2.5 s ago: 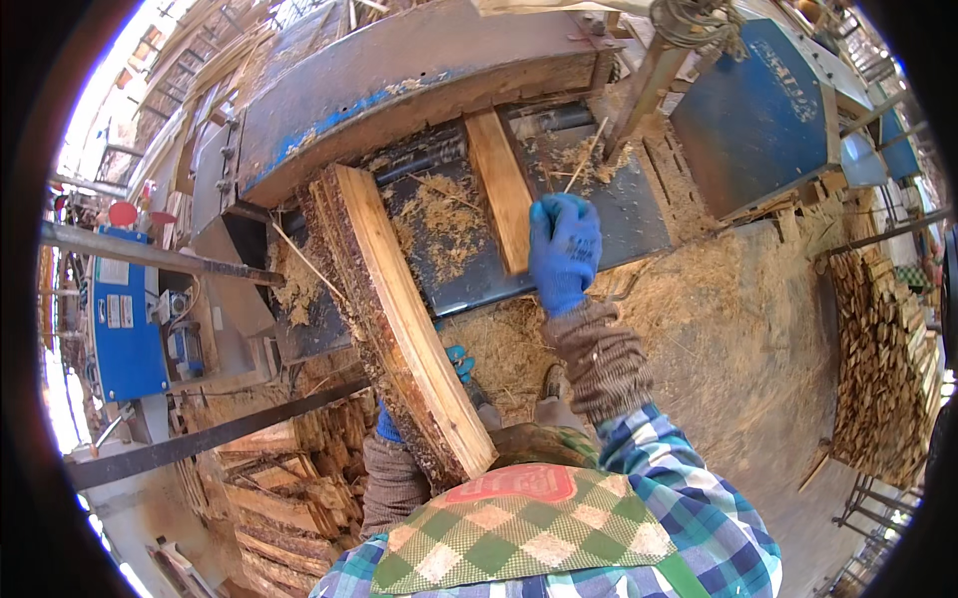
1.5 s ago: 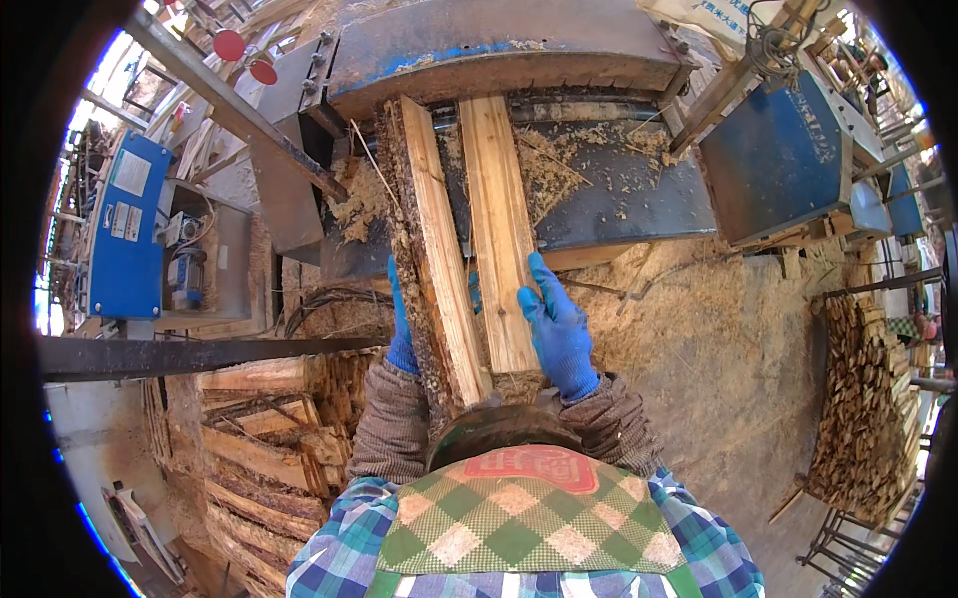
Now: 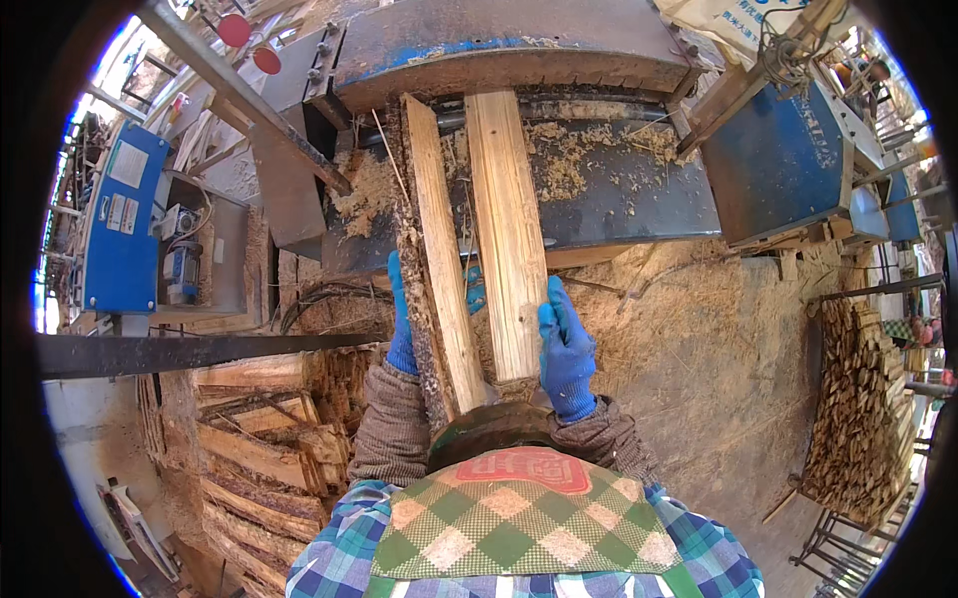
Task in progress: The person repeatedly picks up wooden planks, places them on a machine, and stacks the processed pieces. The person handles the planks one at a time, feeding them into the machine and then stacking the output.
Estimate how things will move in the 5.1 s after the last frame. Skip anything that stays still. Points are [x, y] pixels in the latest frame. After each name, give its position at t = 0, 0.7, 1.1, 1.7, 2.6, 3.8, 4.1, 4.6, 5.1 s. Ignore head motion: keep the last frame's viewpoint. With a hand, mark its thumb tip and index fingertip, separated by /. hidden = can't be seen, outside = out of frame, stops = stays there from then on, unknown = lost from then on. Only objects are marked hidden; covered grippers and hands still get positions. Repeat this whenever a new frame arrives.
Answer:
bundle of bark-edged planks: hidden [438, 258] [448, 284] [457, 258] [464, 257] [619, 234] [607, 209] [585, 119] hidden
wide pale plank: [507, 232] [499, 112] hidden hidden hidden hidden hidden hidden hidden
pale knotty plank: hidden hidden [524, 266] [544, 227] hidden hidden hidden hidden hidden
right hand: [548, 311]/[556, 283] [525, 187]/[545, 166] [563, 356]/[573, 324] [574, 291]/[583, 268] [539, 259]/[546, 240] [649, 311]/[635, 314] [632, 268]/[650, 251] [612, 163]/[616, 147] [651, 309]/[647, 298]

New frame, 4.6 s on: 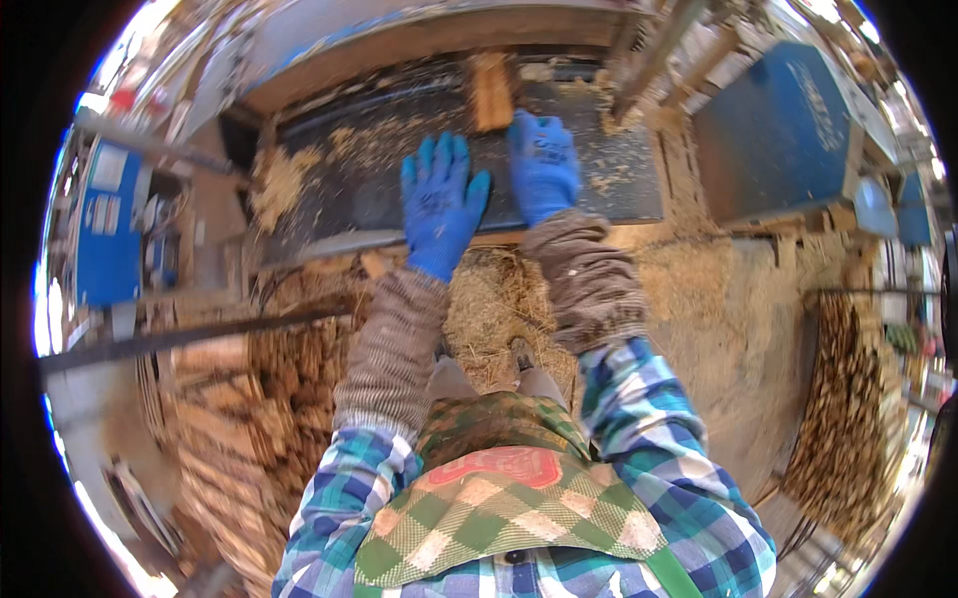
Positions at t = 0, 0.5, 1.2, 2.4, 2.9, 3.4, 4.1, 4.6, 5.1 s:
bundle of bark-edged planks: hidden hidden hidden [366, 297] [382, 252] [373, 241] [348, 275] [366, 258] [358, 245]
narrow bark-edged plank: hidden hidden hidden [462, 268] [509, 220] [504, 162] hidden hidden hidden
bark-edged plank: hidden hidden hidden hidden hidden hidden [398, 245] [497, 229] [497, 159]
left hand: [490, 176]/[463, 136] [391, 420]/[401, 405] [324, 514]/[335, 481] [356, 319]/[413, 301] [351, 261]/[421, 250] [353, 272]/[416, 263] [294, 302]/[347, 268] [329, 279]/[384, 253] [324, 283]/[379, 256]
right hand: [525, 137]/[533, 117] [576, 305]/[576, 290] [250, 472]/[249, 434] [498, 378]/[510, 356] [540, 309]/[555, 292] [544, 189]/[564, 169] [452, 308]/[475, 261] [532, 334]/[548, 303] [535, 197]/[550, 180]

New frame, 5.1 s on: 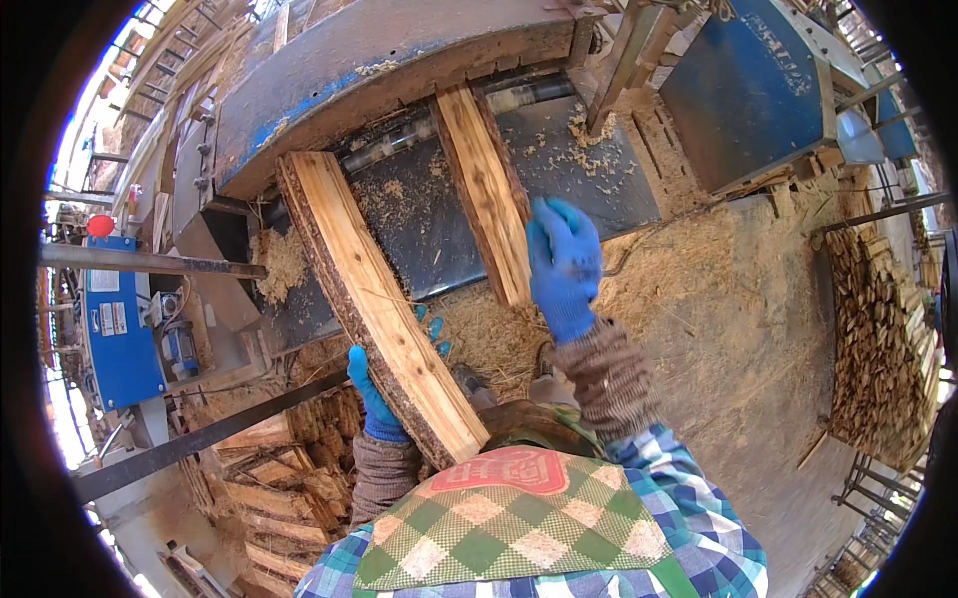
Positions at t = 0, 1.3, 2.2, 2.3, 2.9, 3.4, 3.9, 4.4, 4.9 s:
bundle of bark-edged planks: [374, 306] [354, 316] [357, 322] [357, 334] [337, 326] [339, 325] [434, 311] [439, 262] [428, 168]
wide knotty plank: hidden hidden hidden [376, 321] [397, 260] [361, 166] hidden hidden hidden
left hand: [352, 352]/[397, 310] [331, 349]/[369, 318] [338, 341]/[347, 308] [349, 343]/[347, 312] [339, 355]/[317, 331] [342, 351]/[319, 328] [426, 360]/[402, 321] [491, 417]/[442, 358] [442, 246]/[397, 219]
right hand: [534, 224]/[544, 202] [454, 329]/[463, 301] [396, 368]/[407, 305] [429, 407]/[438, 354] [450, 309]/[458, 276] [425, 205]/[446, 181] [474, 386]/[482, 350] [485, 327]/[493, 292] [479, 183]/[489, 165]

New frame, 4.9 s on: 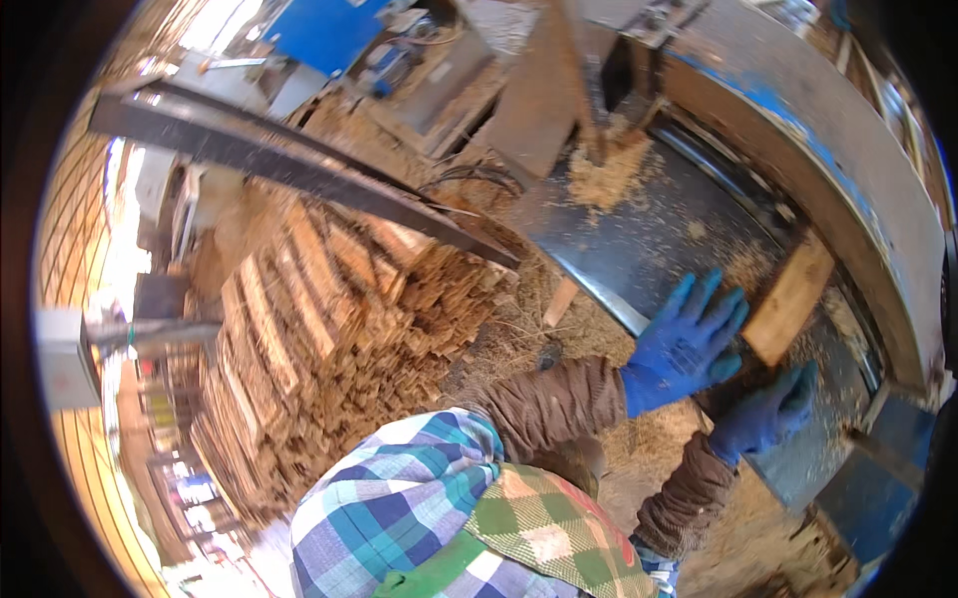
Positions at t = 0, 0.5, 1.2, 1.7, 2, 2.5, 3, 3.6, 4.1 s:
bundle of rough planks: hidden [250, 364] [238, 358] [245, 391] [273, 363] [544, 394] [605, 331] [609, 299] [607, 299]
rough tan plank: hidden hidden hidden hidden hidden hidden [674, 378] [723, 318] [795, 236]
left hand: [734, 366]/[740, 302] [572, 382]/[555, 347] [311, 447]/[338, 420] [264, 381]/[250, 360] [306, 361]/[316, 350] [476, 395]/[550, 403] [556, 328]/[604, 329] [558, 293]/[613, 329] [535, 283]/[597, 308]
right hand: [797, 370]/[809, 363] [707, 337]/[725, 313] [296, 405]/[267, 403] [269, 455]/[251, 447] [417, 526]/[379, 497] [491, 499]/[554, 461] [620, 462]/[659, 447] [714, 378]/[742, 373] [751, 336]/[778, 331]

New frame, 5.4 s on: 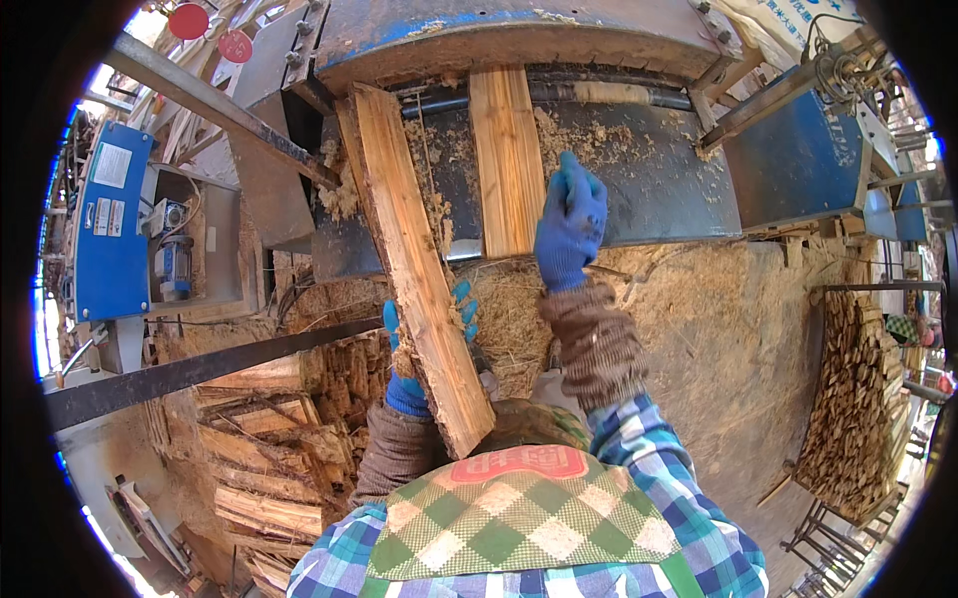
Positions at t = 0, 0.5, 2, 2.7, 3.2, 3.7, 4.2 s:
bundle of rough planks: [415, 269] [422, 268] [455, 251] [640, 247] [629, 196] [607, 100] hidden
left hand: [377, 304]/[443, 279] [405, 298]/[438, 274] [462, 282]/[427, 251] [484, 213]/[454, 182] [436, 199]/[398, 179] [454, 189]/[408, 174] [370, 463]/[357, 466]
right hand: [559, 180]/[574, 157] [515, 238]/[530, 197] [599, 161]/[610, 145] [656, 342]/[670, 307] [654, 254]/[669, 231] [646, 158]/[651, 142] [400, 429]/[370, 401]

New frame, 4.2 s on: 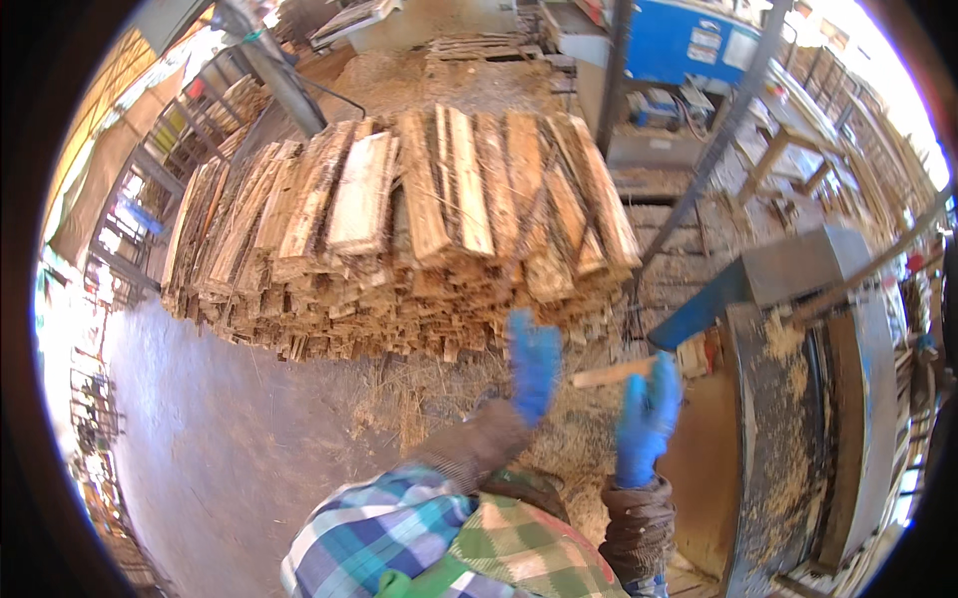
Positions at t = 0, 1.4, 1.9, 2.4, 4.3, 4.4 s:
bundle of bark-edged planks: [457, 187] [463, 186] [533, 295] [732, 370] [733, 452] [740, 462]
narrow wooden plank: hidden hidden hidden [740, 487] [826, 501] [825, 506]
left hand: [560, 330]/[537, 306] [462, 251]/[458, 242] [484, 333]/[517, 335] [667, 392]/[682, 392] [718, 446]/[721, 474] [717, 440]/[721, 469]
right hand: [636, 382]/[665, 358] [482, 258]/[525, 238] [486, 452]/[547, 409] [659, 540]/[681, 534] [689, 529]/[711, 524] [652, 516]/[683, 508]

